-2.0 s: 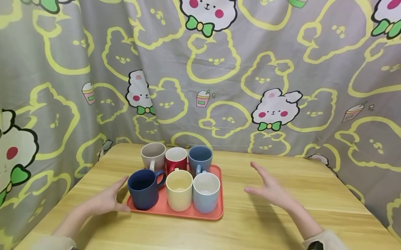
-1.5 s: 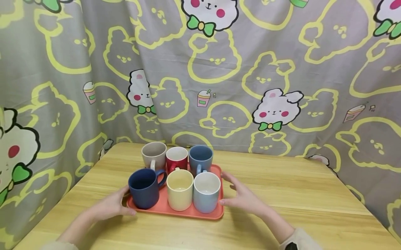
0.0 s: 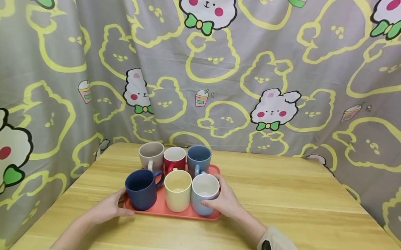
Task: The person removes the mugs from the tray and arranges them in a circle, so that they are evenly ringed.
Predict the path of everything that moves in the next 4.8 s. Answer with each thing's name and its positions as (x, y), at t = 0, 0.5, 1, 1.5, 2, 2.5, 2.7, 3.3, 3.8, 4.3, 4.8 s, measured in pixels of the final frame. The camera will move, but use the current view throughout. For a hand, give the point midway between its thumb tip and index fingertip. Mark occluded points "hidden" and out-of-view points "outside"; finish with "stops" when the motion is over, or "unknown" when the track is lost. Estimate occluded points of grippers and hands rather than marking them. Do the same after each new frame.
light blue mug with white interior: (205, 194) (209, 194) (234, 182) (257, 175) (259, 173) (263, 171) stops
right hand: (206, 190) (211, 188) (238, 177) (260, 171) (262, 167) (266, 166) (267, 166) (273, 164) (265, 159) (208, 179) (181, 182)

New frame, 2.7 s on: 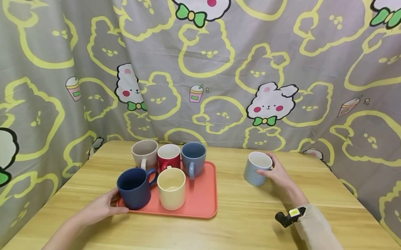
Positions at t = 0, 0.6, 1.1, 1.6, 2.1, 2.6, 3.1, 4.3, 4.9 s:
pale yellow mug: (172, 189) (172, 189) (172, 189) (172, 189) (172, 189) (171, 189) (174, 191) (228, 180) (239, 177)
right hand: (263, 163) (269, 160) (260, 157) (202, 178) (174, 181) (171, 180) (172, 184) (230, 173) (241, 170)

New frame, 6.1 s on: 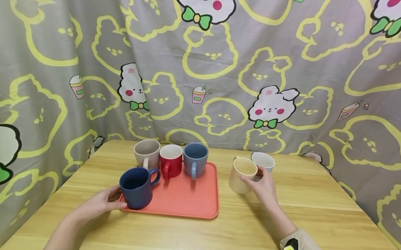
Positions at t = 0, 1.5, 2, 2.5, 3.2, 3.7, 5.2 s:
dark navy mug: (136, 188) (136, 188) (136, 188) (136, 188) (135, 189) (144, 189) (252, 200)
right hand: (250, 174) (171, 177) (147, 184) (135, 185) (133, 183) (141, 183) (256, 196)

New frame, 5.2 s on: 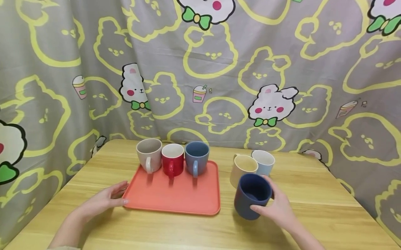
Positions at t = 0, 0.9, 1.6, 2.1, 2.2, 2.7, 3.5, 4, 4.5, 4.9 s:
dark navy mug: (253, 197) (285, 185) (282, 179) stops
right hand: (256, 192) (291, 179) (290, 175) (291, 174) (292, 174) (302, 166) (236, 157) (208, 165) (196, 171) (192, 173)

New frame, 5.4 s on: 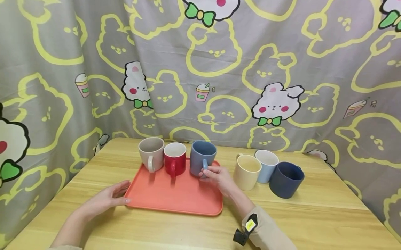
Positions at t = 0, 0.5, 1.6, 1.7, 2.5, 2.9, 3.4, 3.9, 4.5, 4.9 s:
slate blue mug: (202, 158) (209, 158) (243, 191) (247, 193) (250, 196) stops
right hand: (202, 172) (211, 177) (253, 216) (256, 218) (257, 225) (255, 223) (255, 219) (267, 210) (249, 169) (206, 149)

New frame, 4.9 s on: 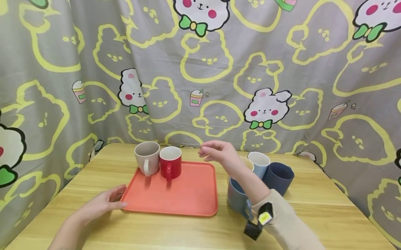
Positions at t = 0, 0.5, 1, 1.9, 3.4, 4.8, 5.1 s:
red mug with white interior: (170, 162) (170, 162) (170, 163) (172, 164) (228, 143) (307, 179) (305, 194)
right hand: (201, 150) (179, 159) (169, 171) (171, 172) (235, 159) (323, 204) (321, 218)

